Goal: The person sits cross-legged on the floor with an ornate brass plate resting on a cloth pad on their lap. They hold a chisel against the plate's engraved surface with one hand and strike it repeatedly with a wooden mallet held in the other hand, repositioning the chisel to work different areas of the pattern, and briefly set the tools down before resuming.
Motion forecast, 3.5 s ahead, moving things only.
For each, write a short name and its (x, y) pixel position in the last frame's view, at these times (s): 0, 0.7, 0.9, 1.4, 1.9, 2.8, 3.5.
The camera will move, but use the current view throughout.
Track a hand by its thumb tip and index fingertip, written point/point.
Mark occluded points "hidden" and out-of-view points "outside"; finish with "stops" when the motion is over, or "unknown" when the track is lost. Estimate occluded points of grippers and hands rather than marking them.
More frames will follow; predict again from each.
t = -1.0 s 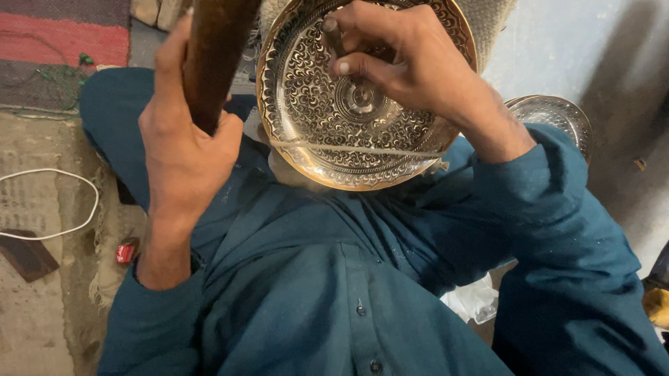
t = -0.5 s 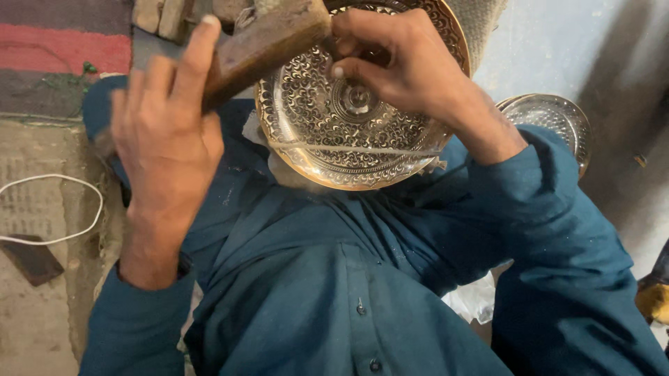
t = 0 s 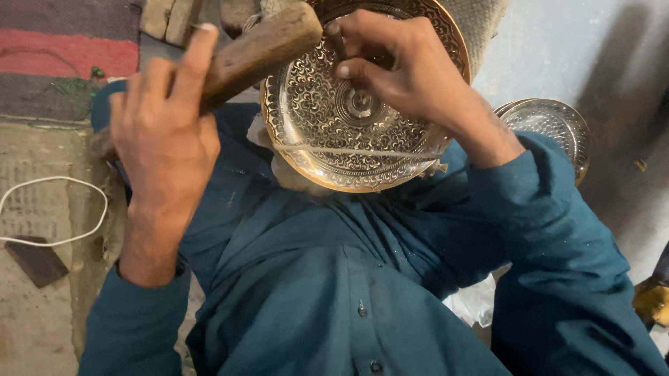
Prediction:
wooden mallet: (230, 71) (187, 55) (222, 49) (224, 44) (222, 45) (228, 39) (220, 35)
left hand: (199, 117)/(201, 38) (199, 107)/(196, 24) (193, 103)/(196, 26) (196, 96)/(201, 16) (200, 94)/(200, 17) (188, 86)/(203, 11) (187, 88)/(195, 14)
right hand: (339, 76)/(333, 37) (341, 77)/(338, 43) (344, 69)/(345, 37) (343, 73)/(345, 42) (344, 73)/(351, 46) (346, 74)/(347, 41) (348, 73)/(348, 37)

